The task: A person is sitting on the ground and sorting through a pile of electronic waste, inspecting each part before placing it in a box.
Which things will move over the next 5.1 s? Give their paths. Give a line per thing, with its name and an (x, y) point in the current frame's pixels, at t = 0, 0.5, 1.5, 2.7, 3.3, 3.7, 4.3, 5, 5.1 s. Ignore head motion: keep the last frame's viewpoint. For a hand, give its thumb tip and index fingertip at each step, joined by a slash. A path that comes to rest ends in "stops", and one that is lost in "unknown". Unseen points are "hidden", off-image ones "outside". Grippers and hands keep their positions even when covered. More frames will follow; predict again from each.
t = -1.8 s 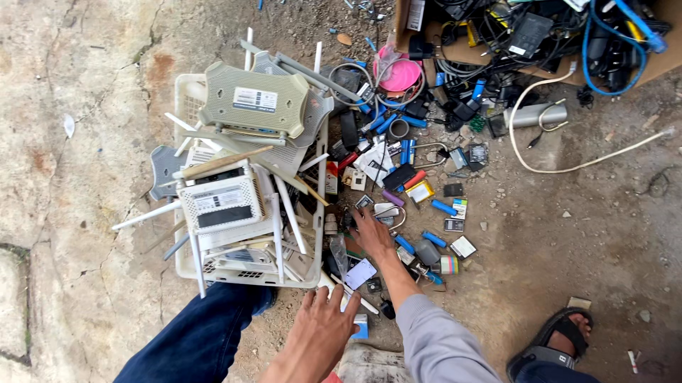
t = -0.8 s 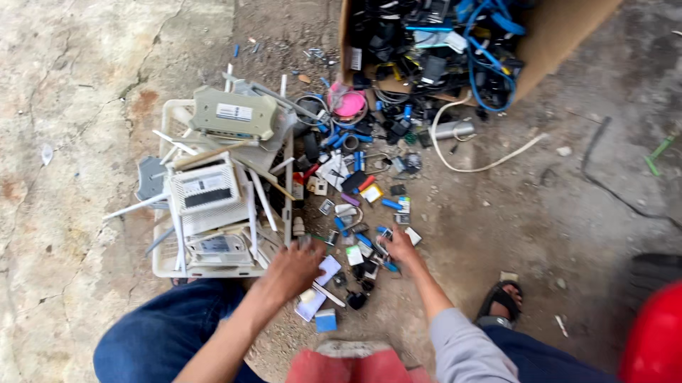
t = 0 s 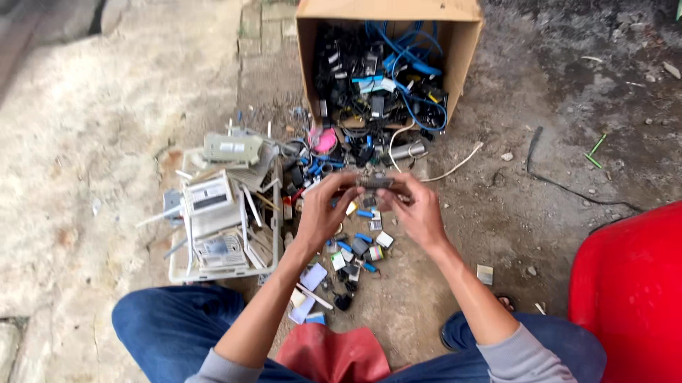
black Samsung phone battery: (374, 183) (384, 196) (388, 208) (383, 192) (381, 202) (376, 190) (371, 122) (367, 59) (367, 59)
left hand: (362, 187)/(361, 179) (371, 203)/(366, 196) (374, 212)/(373, 206) (368, 201)/(370, 195) (374, 203)/(376, 193) (353, 205)/(359, 197) (326, 251)/(329, 247) (311, 242)/(315, 247) (312, 237)/(317, 242)
right hand: (380, 195)/(383, 181) (392, 206)/(392, 194) (393, 218)/(393, 205) (402, 208)/(396, 198) (393, 215)/(390, 214) (388, 202)/(386, 205) (379, 136)/(379, 138) (367, 112)/(363, 113) (360, 143)/(357, 144)

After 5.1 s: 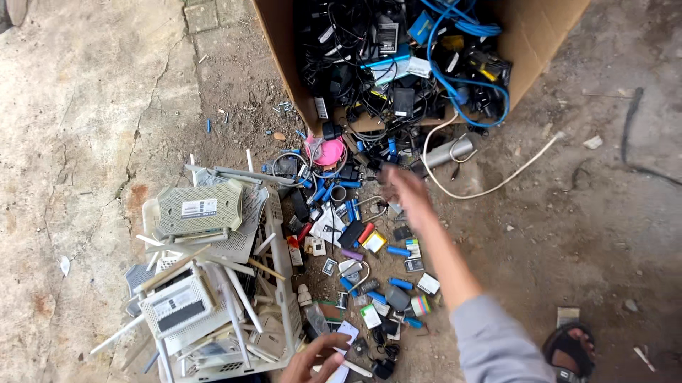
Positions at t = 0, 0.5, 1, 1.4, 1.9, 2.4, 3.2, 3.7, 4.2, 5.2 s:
green and white phone battery: (371, 316) (371, 316) (371, 316) (371, 316) (371, 316) (371, 316) (391, 303) outside outside outside
left hand: (344, 354)/(349, 344) (333, 360)/(333, 340) (313, 360)/(312, 341) (313, 352)/(312, 332) (334, 343)/(339, 330) (345, 371)/(352, 357) (335, 370)/(341, 345) outside outside outside
right hand: (389, 172)/(383, 168) (384, 307)/(385, 305) (402, 343)/(399, 333) (413, 333)/(411, 322) (374, 306)/(379, 300) (384, 305)/(382, 302) (396, 301)/(395, 287) outside outside outside/(490, 380)

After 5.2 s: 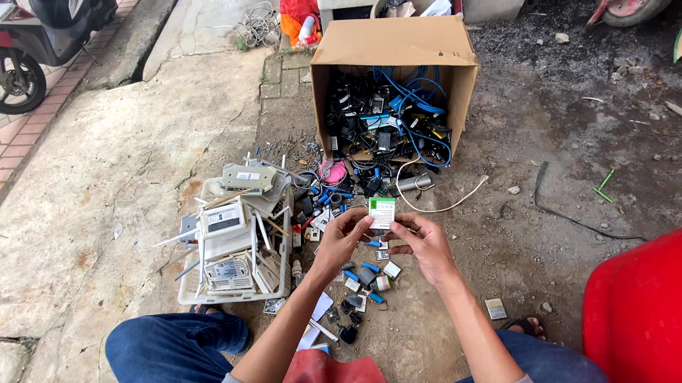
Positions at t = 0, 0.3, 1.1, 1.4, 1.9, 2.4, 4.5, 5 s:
green and white phone battery: (382, 213) (381, 213) (383, 214) (387, 216) (381, 220) (377, 225) (382, 98) (382, 98)
left hand: (374, 217)/(376, 210) (372, 218)/(374, 209) (369, 207)/(376, 208) (373, 203)/(377, 216) (367, 207)/(371, 222) (363, 213)/(365, 230) unknown
right hand: (391, 225)/(389, 217) (391, 225)/(389, 217) (399, 220)/(393, 209) (402, 219)/(396, 218) (396, 220)/(392, 224) (388, 232)/(384, 223) (371, 186)/(370, 186) (367, 247)/(364, 248)

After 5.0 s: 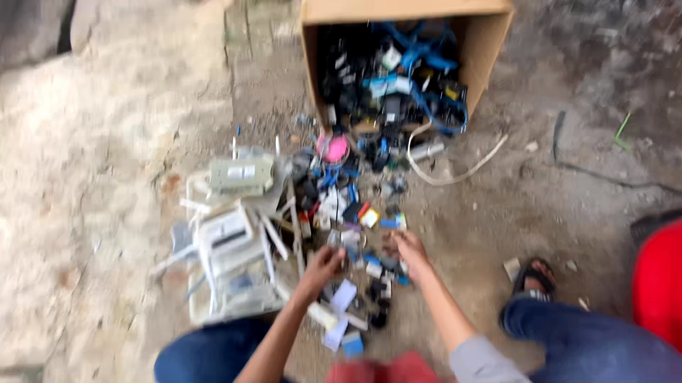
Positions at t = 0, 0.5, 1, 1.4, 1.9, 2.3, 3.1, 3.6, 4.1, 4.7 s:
yellow-edged silver pouch battery: (369, 217) (369, 217) (369, 217) (369, 217) (369, 217) (369, 217) (383, 211) (425, 216) (436, 223) (444, 223)
left hand: (344, 255)/(342, 261) (320, 263)/(322, 261) (321, 256)/(325, 253) (326, 248)/(329, 248) (325, 254)/(330, 254) (324, 255)/(330, 256) (346, 247)/(346, 244) (412, 229)/(402, 209) (439, 258)/(414, 203) (431, 244)/(421, 230)
right hand: (392, 235)/(388, 235) (387, 260)/(383, 259) (400, 250)/(397, 249) (413, 240)/(410, 241) (398, 239)/(396, 233) (375, 232)/(386, 221) (384, 213)/(388, 206) (436, 226)/(434, 213) (449, 237)/(446, 206) (452, 244)/(453, 209)

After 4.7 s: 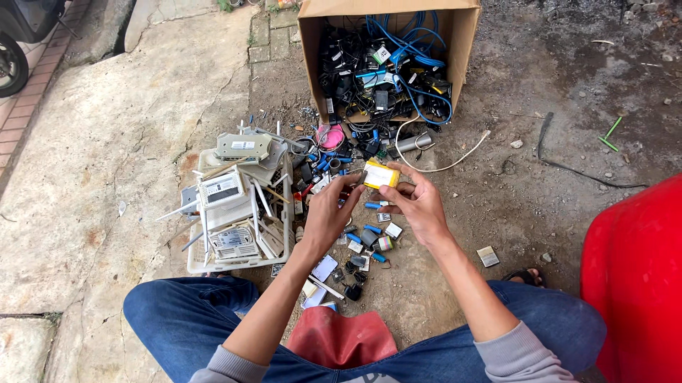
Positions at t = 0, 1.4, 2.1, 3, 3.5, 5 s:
yellow-edged silver pouch battery: (380, 176) (363, 179) (372, 174) (368, 179) (364, 186) (358, 128)
left hand: (364, 188)/(359, 179) (353, 189)/(352, 175) (358, 182)/(358, 170) (355, 179)/(352, 164) (357, 186)/(361, 174) (314, 238)/(321, 233)
right hand: (379, 188)/(388, 164) (377, 191)/(377, 179) (381, 183)/(384, 171) (384, 187)/(383, 170) (375, 197)/(375, 179) (364, 127)/(362, 122)

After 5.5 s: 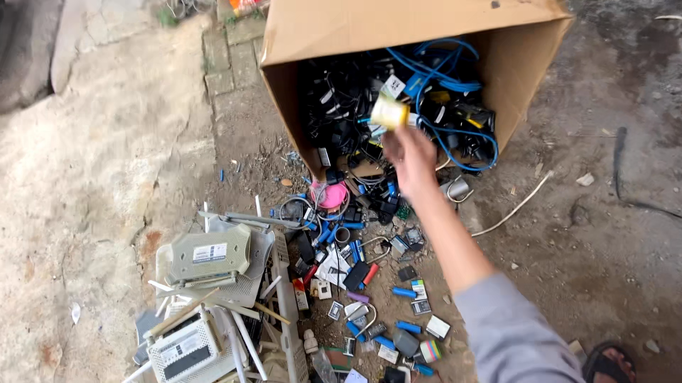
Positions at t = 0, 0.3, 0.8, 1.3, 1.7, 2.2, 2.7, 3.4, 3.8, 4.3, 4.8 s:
yellow-edged silver pouch battery: (389, 113) (408, 87) stops
white battery with blue-green stripe: (419, 289) (419, 289) (419, 289) (419, 289) (419, 289) (419, 289) (419, 289) (423, 286) (402, 302) outside outside
right hand: (400, 127)/(399, 129) (394, 146)/(396, 144) (401, 275)/(394, 266) (393, 319)/(390, 313) (389, 333)/(385, 327) (406, 330)/(402, 326) (419, 295)/(432, 290) (430, 296)/(436, 292) (410, 297)/(415, 292) outside outside

